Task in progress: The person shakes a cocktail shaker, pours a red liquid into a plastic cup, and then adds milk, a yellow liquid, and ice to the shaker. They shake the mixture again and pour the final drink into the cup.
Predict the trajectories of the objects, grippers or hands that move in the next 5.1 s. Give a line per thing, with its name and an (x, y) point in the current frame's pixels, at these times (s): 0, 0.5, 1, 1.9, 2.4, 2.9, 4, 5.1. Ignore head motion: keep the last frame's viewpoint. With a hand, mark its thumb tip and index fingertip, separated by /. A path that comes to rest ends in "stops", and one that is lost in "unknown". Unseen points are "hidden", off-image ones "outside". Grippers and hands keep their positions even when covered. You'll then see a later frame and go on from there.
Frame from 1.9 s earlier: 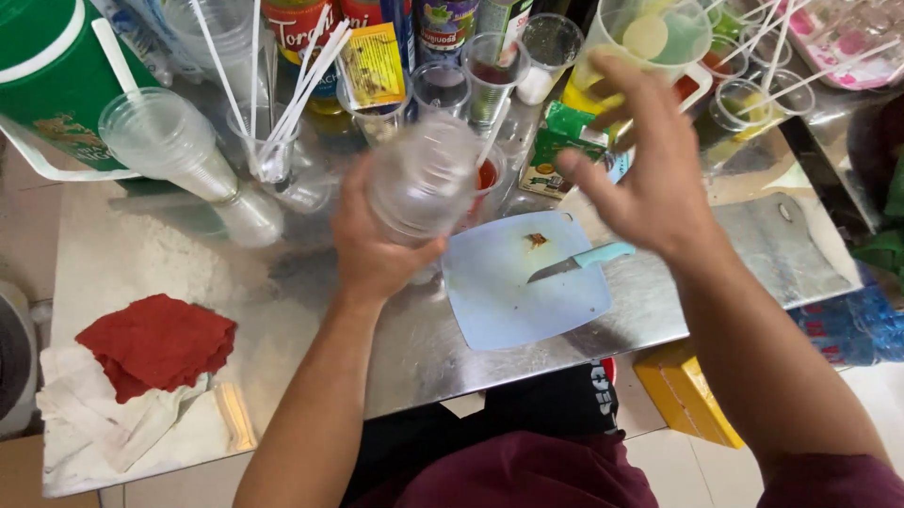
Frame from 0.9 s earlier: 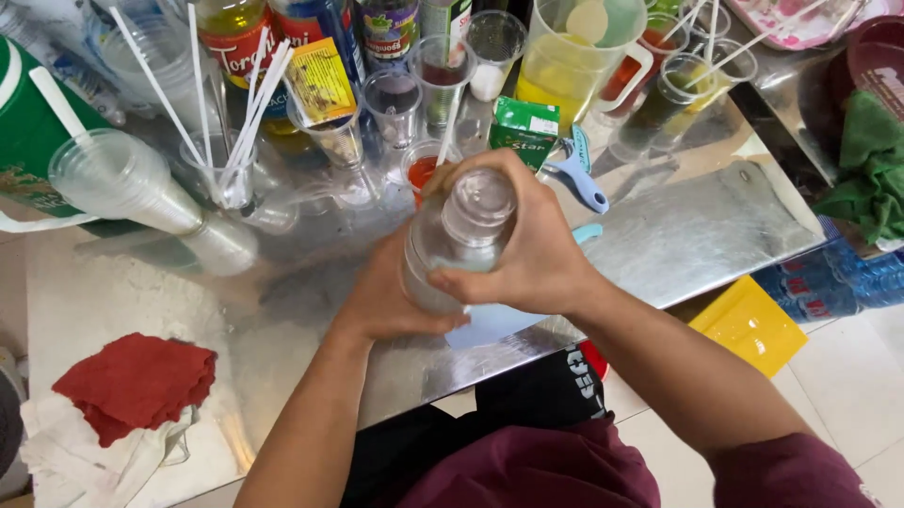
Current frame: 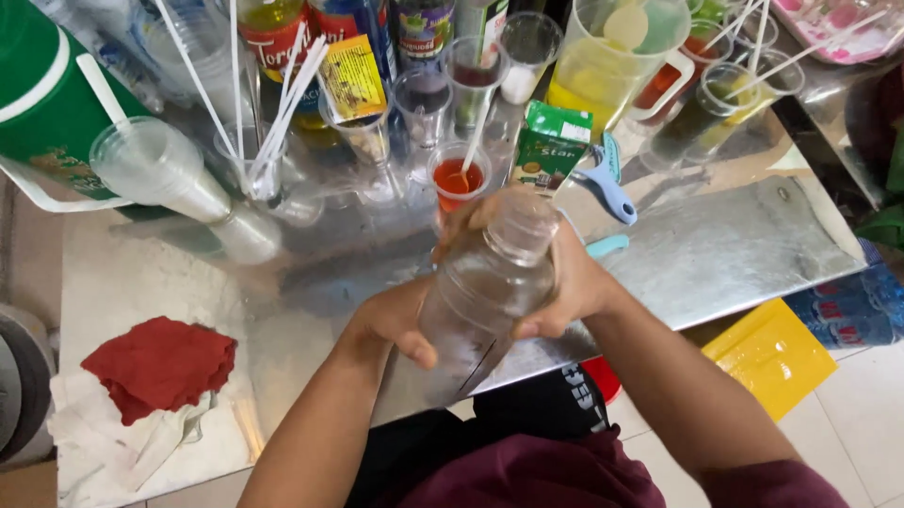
clear cocktail shaker body: (463, 327) (459, 300) (446, 322) (455, 273) (483, 289) (481, 276) (433, 211) (430, 206)
clear domed shaker strainer lid: (501, 265) (477, 213) (475, 227) (456, 189) (521, 256) (660, 184) hidden hidden
small clear shaker cap: (523, 222) (489, 166) (496, 134) (578, 199) (686, 195) stops
green condensed milk carton: (549, 147) (549, 147) (549, 147) (549, 147) (549, 147) (549, 147) (526, 163) (517, 119)
left hand: (452, 375)/(516, 297) (466, 328)/(491, 231) (416, 336)/(499, 300) (458, 315)/(455, 212) (504, 342)/(503, 234) (483, 350)/(496, 233) (455, 221)/(393, 178) (458, 223)/(400, 166)
right hand: (499, 347)/(460, 225) (440, 280)/(468, 171) (464, 300)/(451, 182) (572, 216)/(610, 206) (504, 324)/(546, 190) (622, 196)/(679, 143) (533, 173)/(540, 125) (490, 137)/(466, 153)

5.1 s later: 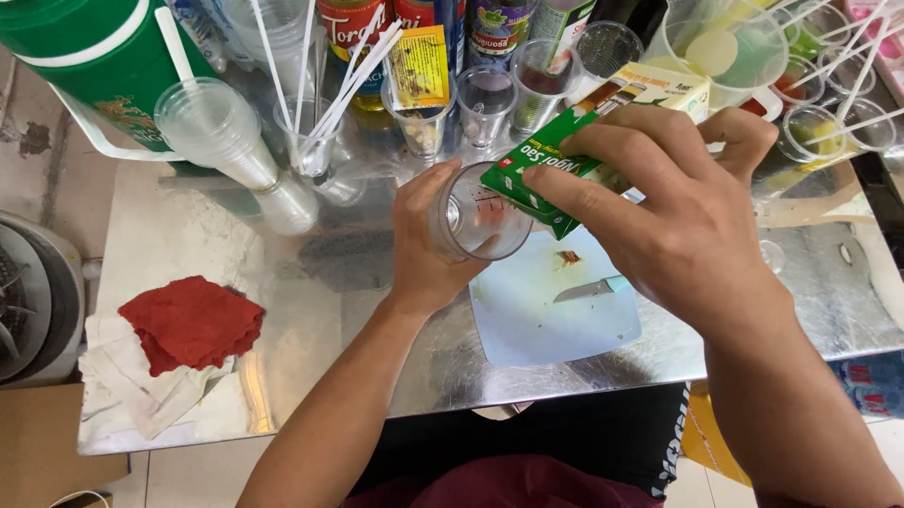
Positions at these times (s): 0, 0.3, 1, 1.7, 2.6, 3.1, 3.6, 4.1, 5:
green condensed milk carton: (593, 145) (594, 142) (571, 187) (592, 203) (606, 165) (607, 165) (607, 161) (570, 225) (715, 173)
left hand: (503, 235)/(454, 168) (503, 237)/(448, 169) (503, 238)/(442, 178) (507, 236)/(471, 177) (503, 233)/(448, 183) (503, 233)/(447, 182) (504, 235)/(447, 183) (508, 254)/(439, 176) (496, 246)/(427, 171)
right hand: (562, 160)/(534, 173) (561, 162)/(535, 172) (583, 202)/(581, 137) (588, 230)/(640, 161) (575, 213)/(548, 207) (579, 204)/(547, 207) (571, 203)/(546, 209) (573, 242)/(581, 188) (723, 195)/(788, 169)

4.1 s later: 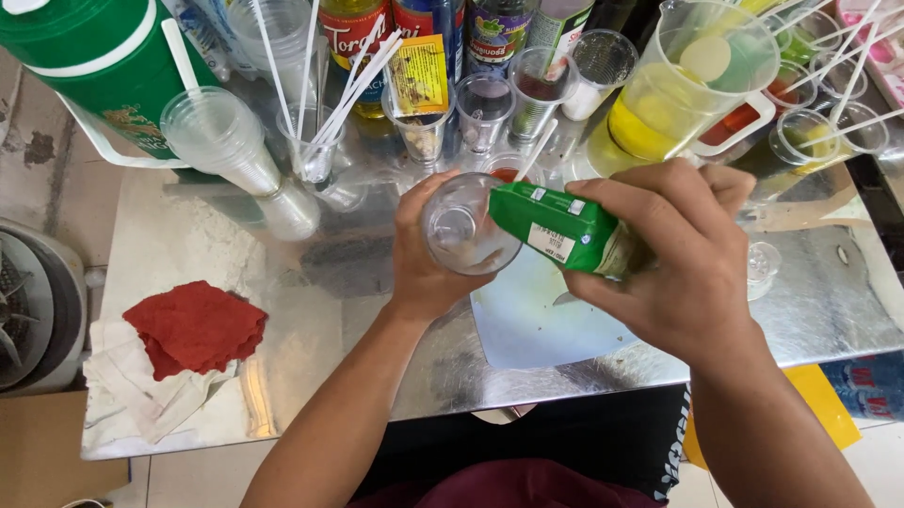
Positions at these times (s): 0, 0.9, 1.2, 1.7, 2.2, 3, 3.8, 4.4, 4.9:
clear cocktail shaker body: (470, 224) (465, 214) (456, 217) (451, 219) (471, 236) (433, 205) (417, 188) (419, 187) (431, 201)
clear domed shaker strainer lid: hidden hidden (736, 273) (736, 273) (774, 270) (718, 296) stops
green condensed milk carton: (568, 229) (712, 177) (776, 182) (733, 192) stops
clear pitcher of yellow liquid: (682, 87) (682, 87) (682, 87) (682, 87) (682, 87) (682, 87) (672, 104) (754, 23) (685, 106)
left hand: (507, 258)/(438, 182) (495, 251)/(427, 177) (495, 246)/(424, 179) (495, 247)/(421, 184) (505, 256)/(453, 186) (487, 244)/(396, 183) (465, 216)/(379, 149) (466, 219)/(375, 155) (473, 225)/(387, 169)
right hand: (570, 246)/(577, 193) (717, 198)/(780, 173) (788, 198)/(839, 175) (726, 241)/(821, 215) (741, 287)/(802, 221) (774, 219)/(833, 212) (699, 118)/(726, 100) (791, 51)/(823, 42) (812, 128)/(860, 51)

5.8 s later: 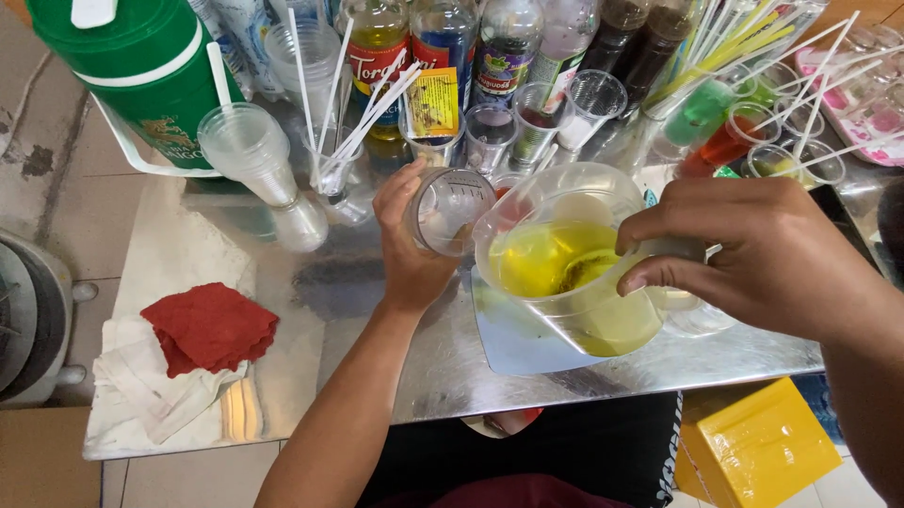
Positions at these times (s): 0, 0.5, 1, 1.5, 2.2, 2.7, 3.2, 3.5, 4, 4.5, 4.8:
clear cocktail shaker body: (452, 212) (456, 212) (458, 213) (449, 206) (436, 211) (461, 227) (436, 209) (425, 203) (554, 283) outside outside
clear pitcher of yellow liquid: (572, 258) (578, 260) (581, 261) (582, 249) (730, 85) (688, 112) (661, 135) (647, 133) stops
left hand: (484, 227)/(412, 183) (483, 226)/(422, 184) (480, 228)/(425, 185) (483, 240)/(408, 176) (472, 238)/(410, 171) (487, 234)/(434, 198) (480, 243)/(399, 173) (439, 228)/(375, 148) (553, 355)/(550, 205) outside/(792, 484) outside
right hand: (625, 296)/(625, 251) (620, 286)/(611, 238) (613, 282)/(603, 218) (656, 267)/(670, 222) (824, 70)/(845, 79) (744, 89)/(768, 100) (697, 106)/(718, 112) (670, 123)/(691, 131) (781, 266)/(812, 253) outside outside

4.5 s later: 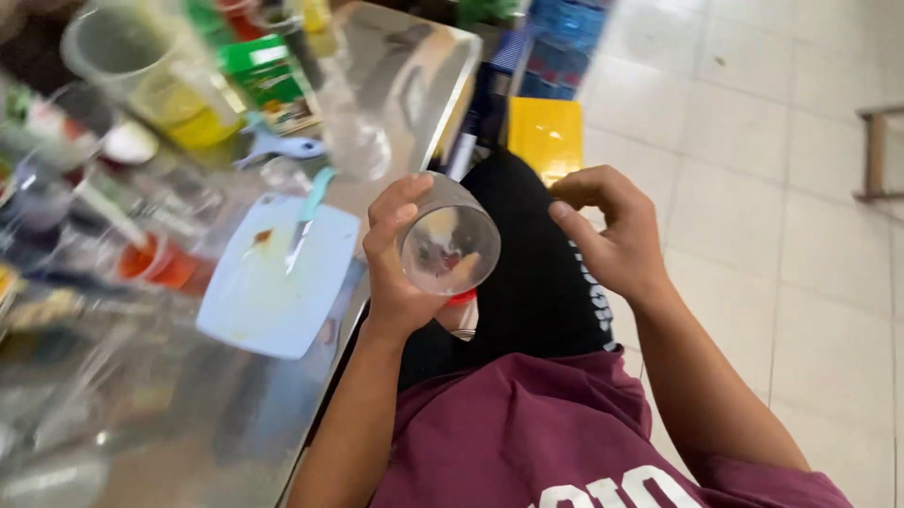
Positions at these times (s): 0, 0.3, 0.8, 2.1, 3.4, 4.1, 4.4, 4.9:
clear cocktail shaker body: (446, 240) (497, 213) (502, 182) (547, 178) (500, 233) (521, 195) (529, 198) (528, 197)
yellow ice box lid: (545, 137) (545, 137) (545, 137) (528, 147) (463, 132) (441, 106) stops
left hand: (487, 256)/(414, 209) (525, 227)/(479, 186) (534, 203)/(493, 155) (569, 194)/(529, 161) (517, 254)/(491, 211) (543, 210)/(505, 179) (549, 215)/(513, 183) (549, 213)/(513, 183)
right hand: (552, 204)/(557, 184) (642, 207)/(649, 192) (624, 211)/(631, 205) (529, 184)/(533, 190) (515, 147)/(514, 142) (530, 204)/(540, 208) (515, 222)/(519, 218) (535, 186)/(533, 192)

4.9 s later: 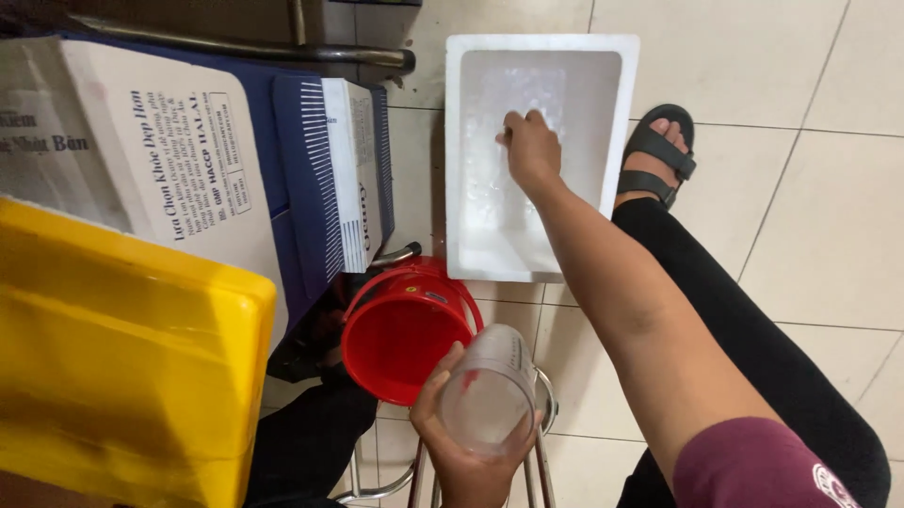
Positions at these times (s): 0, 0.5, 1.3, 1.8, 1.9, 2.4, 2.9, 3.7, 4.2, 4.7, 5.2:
clear cocktail shaker body: (489, 392) (493, 409) (485, 389) (479, 398) (472, 395) (461, 434) (491, 440) (469, 420) (484, 410) stops
clear plastic scoop cup: hidden (501, 175) (504, 169) (506, 165) (517, 182) outside outside (509, 186) (513, 175) (507, 176) (532, 178)
left hand: (543, 413)/(444, 375) (545, 428)/(453, 381) (535, 409)/(444, 364) (527, 416)/(441, 364) (520, 413)/(433, 366) (495, 454)/(430, 415) (506, 448)/(459, 435) (516, 435)/(434, 391) (523, 425)/(441, 389) (521, 428)/(438, 387) (522, 421)/(442, 380)
right hand: (517, 131)/(515, 141) (508, 177)/(521, 181) (502, 127)/(505, 124) (534, 176)/(535, 169) (550, 191)/(553, 188) outside outside/(517, 478) (541, 204)/(532, 209) (539, 169)/(537, 173) (539, 171)/(537, 184) (566, 168)/(561, 172)

